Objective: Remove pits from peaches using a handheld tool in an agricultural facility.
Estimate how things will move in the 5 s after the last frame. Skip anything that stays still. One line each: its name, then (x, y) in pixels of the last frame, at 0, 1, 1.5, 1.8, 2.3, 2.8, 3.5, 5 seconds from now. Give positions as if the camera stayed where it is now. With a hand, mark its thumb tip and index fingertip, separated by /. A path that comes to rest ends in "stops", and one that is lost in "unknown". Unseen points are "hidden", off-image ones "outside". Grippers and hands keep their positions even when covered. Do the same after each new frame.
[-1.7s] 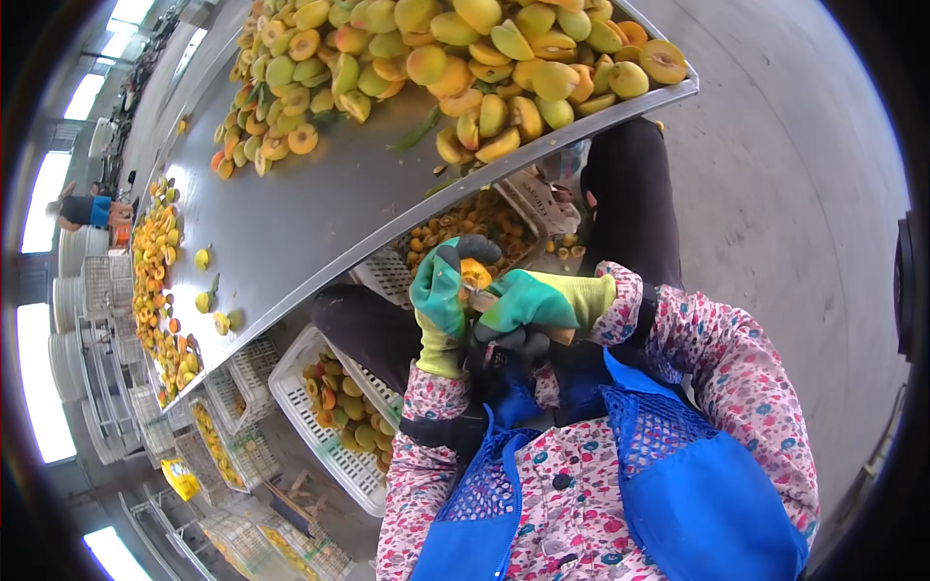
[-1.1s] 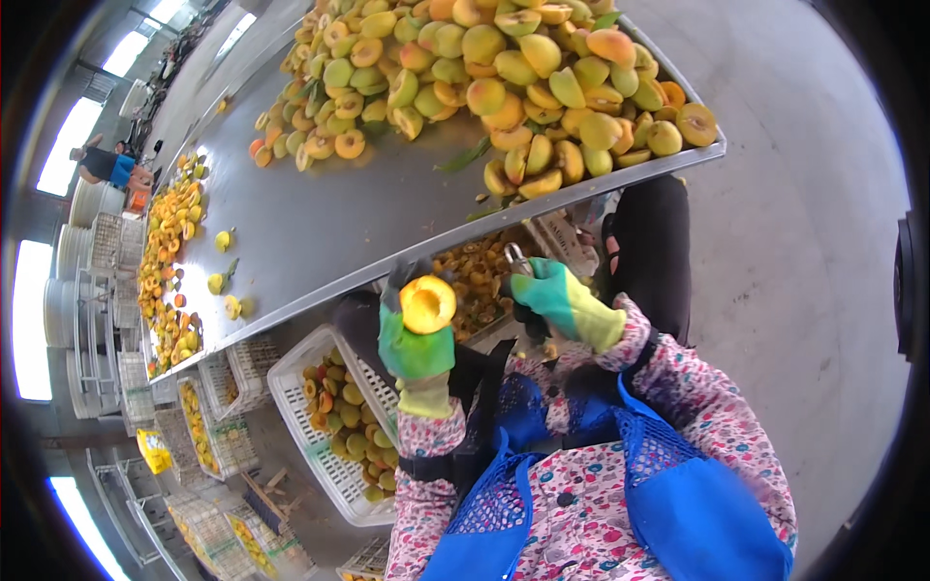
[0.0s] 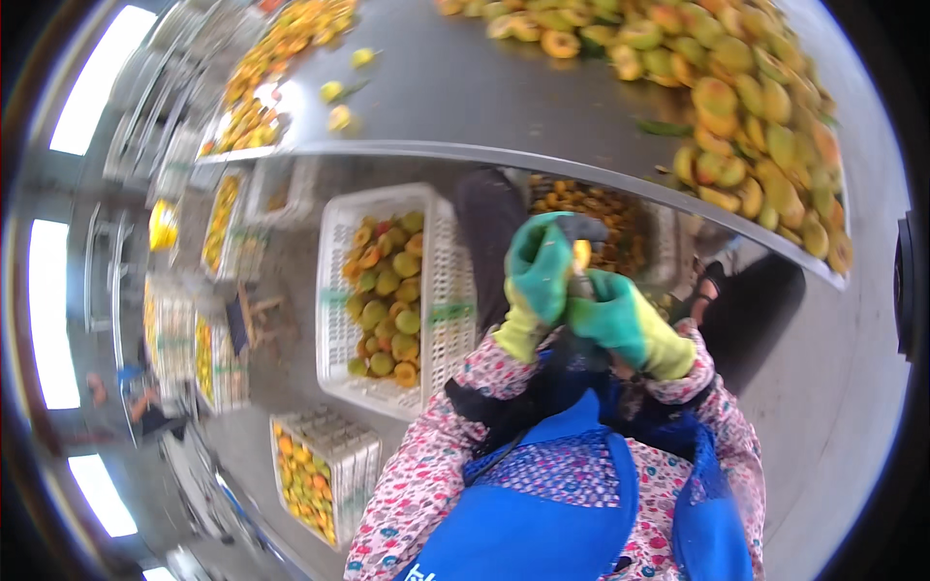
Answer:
metal pitting tool with wooden handle: (581, 285) (672, 268) (670, 218) (637, 241) (671, 235) (674, 239) (627, 252) (627, 263)
yellow peach half: (686, 164) (673, 161) (664, 190) (631, 204) (576, 203) (620, 227) (635, 232) (642, 240)
left hand: (562, 240)/(570, 223) (677, 162)/(670, 146) (658, 178)/(650, 155) (627, 195)/(617, 156) (528, 166)/(574, 164) (617, 234)/(624, 192) (619, 214)/(623, 197) (651, 213)/(649, 222)
right hand: (574, 315)/(570, 316) (666, 280)/(653, 298) (661, 231)/(668, 232) (638, 262)/(650, 259) (658, 244)/(652, 257) (664, 242)/(655, 253) (619, 283)/(632, 273) (625, 290)/(632, 286)

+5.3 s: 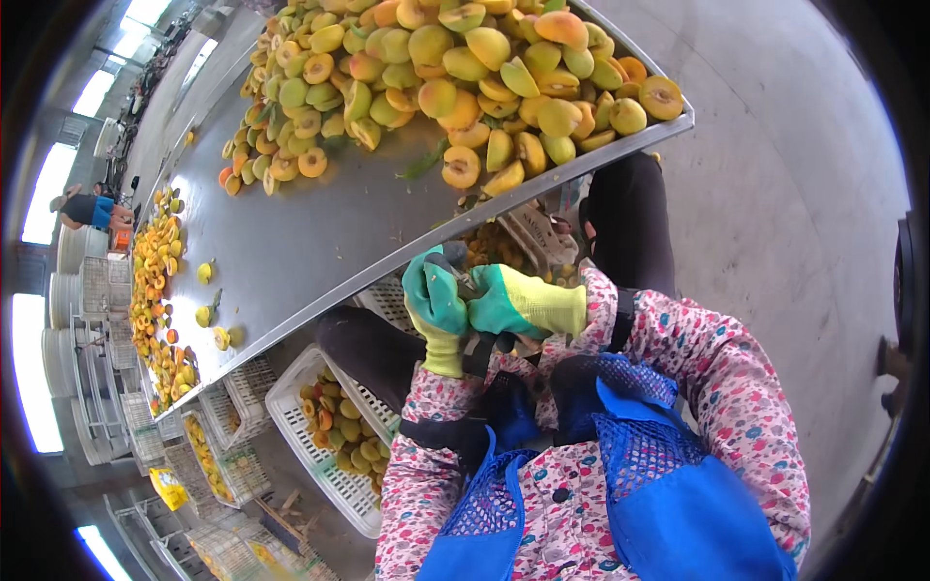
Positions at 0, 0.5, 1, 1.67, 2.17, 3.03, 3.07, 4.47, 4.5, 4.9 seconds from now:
metal pitting tool with wooden handle: (465, 283) (454, 284) (462, 294) (467, 296) (480, 302) (467, 310) (471, 302) hidden hidden hidden
yellow peach half: (448, 284) (438, 279) (444, 285) (454, 282) (462, 301) (456, 305) (458, 302) hidden hidden hidden
left hand: (428, 264)/(448, 252) (413, 267)/(433, 241) (412, 259)/(444, 255) (430, 262)/(453, 257) (441, 261)/(470, 264) (473, 283)/(477, 270) (467, 281)/(473, 268) (513, 262)/(514, 237) (512, 262)/(513, 237) (524, 274)/(527, 248)
right hand: (470, 325)/(475, 319) (469, 314)/(472, 294) (488, 326)/(489, 316) (479, 323)/(482, 317) (488, 336)/(497, 341) (495, 345)/(489, 329) (489, 335)/(484, 321) (493, 265)/(496, 263) (494, 263)/(497, 262) (504, 270)/(511, 268)

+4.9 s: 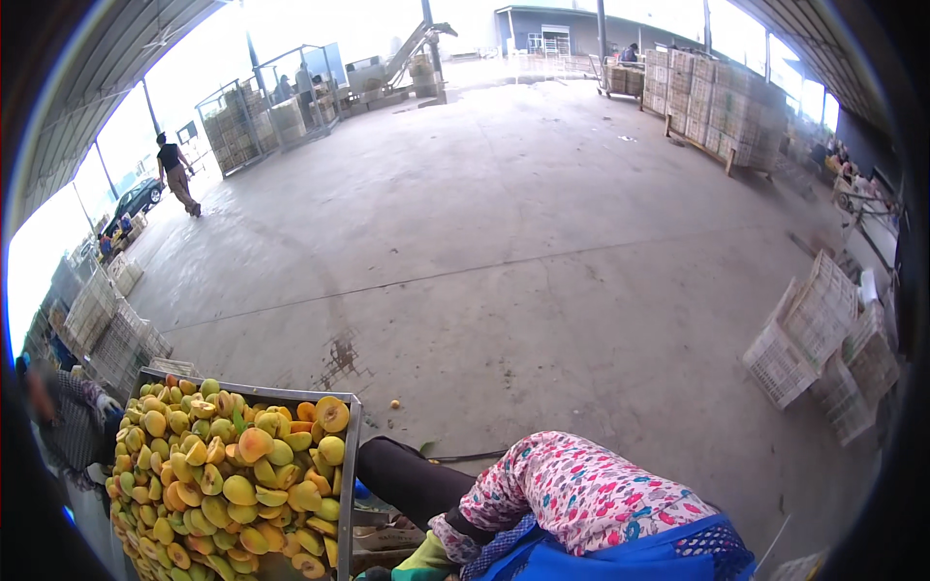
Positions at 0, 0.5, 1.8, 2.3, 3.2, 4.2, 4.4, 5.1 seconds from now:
metal pitting tool with wooden handle: hidden hidden outside (418, 567) (394, 562) (378, 565) (375, 564) outside
yellow peach half: (308, 565) (308, 565) (308, 565) (308, 565) (313, 552) outside stops
left hand: (404, 576)/(387, 564) (406, 572)/(398, 563) outside unknown
right hand: outside/(399, 578) outside/(420, 580) outside (402, 558)/(421, 571) (404, 576)/(404, 572) (389, 575)/(398, 574) (388, 573)/(394, 574) outside

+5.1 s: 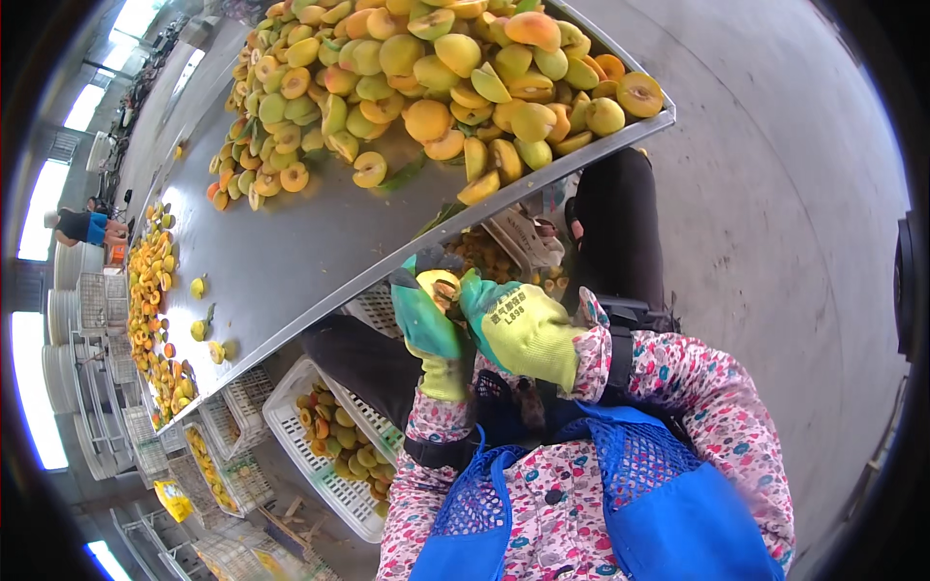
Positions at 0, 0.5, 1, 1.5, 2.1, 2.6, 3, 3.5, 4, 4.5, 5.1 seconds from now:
metal pitting tool with wooden handle: (456, 302) (447, 299) (447, 300) (455, 306) (460, 332) (469, 349) (450, 328) (428, 337) (420, 352) (505, 276) (421, 375)
yellow peach half: (439, 289) (433, 288) (438, 288) (440, 298) (441, 331) (455, 329) (389, 330) (381, 338) (398, 346) (299, 434) (384, 384)
left hand: (439, 279)/(445, 278) (420, 289)/(417, 274) (452, 287)/(425, 272) (441, 264)/(449, 261) (439, 285)/(459, 280) (438, 304)/(463, 296) (384, 316)/(388, 290) (372, 323)/(381, 299) (384, 340)/(408, 321) (311, 421)/(306, 402) (387, 390)/(394, 365)
right hand: (482, 329)/(475, 296) (460, 326)/(467, 309) (475, 333)/(470, 309) (480, 338)/(480, 316) (470, 356)/(476, 361) (471, 368)/(480, 374) (452, 336)/(453, 355) (433, 361)/(445, 352) (425, 362)/(416, 350) (493, 295)/(498, 295) (426, 395)/(417, 386)

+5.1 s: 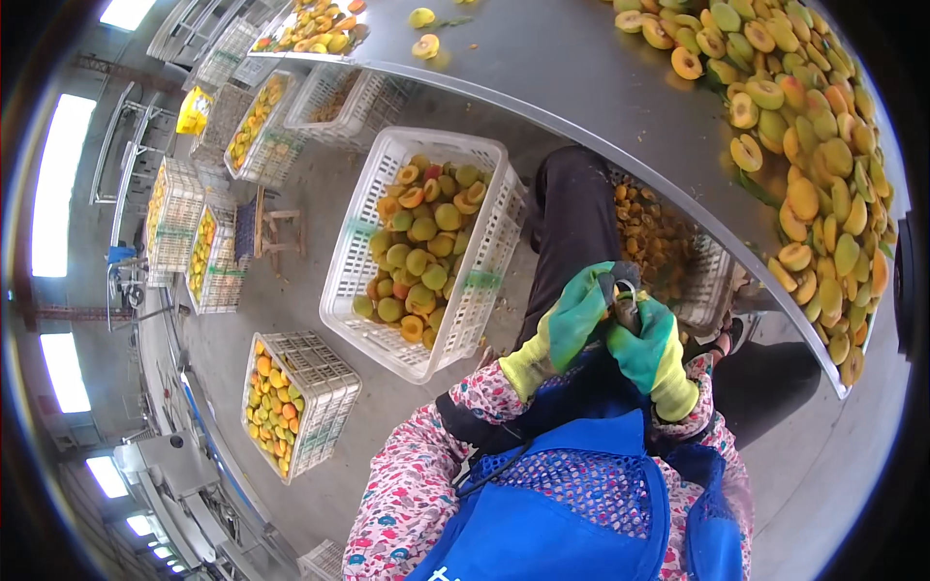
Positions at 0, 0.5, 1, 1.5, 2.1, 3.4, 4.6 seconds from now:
metal pitting tool with wooden handle: (626, 309) (576, 305) (616, 312) (675, 320) (680, 325) (732, 273) (730, 302)
yellow peach half: (623, 289) (565, 279) hidden hidden hidden hidden hidden
yellow peach half: (745, 153) (745, 153) (745, 153) (745, 153) (745, 153) (753, 259) (741, 273)
left hand: (605, 288)/(621, 277) (569, 282)/(577, 247) (590, 298)/(600, 273) (398, 248)/(380, 237) (697, 101)/(697, 78) (743, 234)/(741, 221) (730, 271)/(732, 236)
right hand: (610, 326)/(608, 309) (577, 331)/(579, 289) (610, 315)/(603, 301) (668, 330)/(664, 328) (673, 339)/(672, 338) (719, 312)/(735, 295) (715, 343)/(713, 331)

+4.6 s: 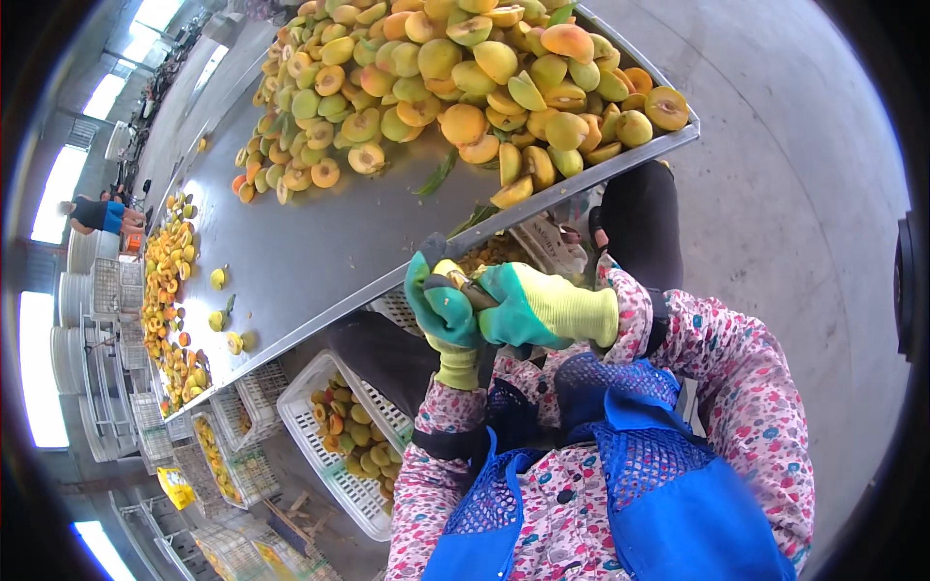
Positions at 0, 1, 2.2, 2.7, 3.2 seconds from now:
metal pitting tool with wooden handle: (474, 293) (488, 308) (496, 317) (514, 315) (509, 322)
yellow peach half: (449, 275) (466, 291) (480, 294) (501, 300) (497, 302)
left hand: (453, 276)/(431, 253) (455, 277)/(461, 254) (466, 277)/(475, 262) (488, 285)/(513, 281) (476, 280)/(502, 275)
right hand: (494, 333)/(497, 319) (500, 343)/(508, 343) (512, 350)/(516, 345) (523, 344)/(532, 348) (523, 352)/(528, 342)

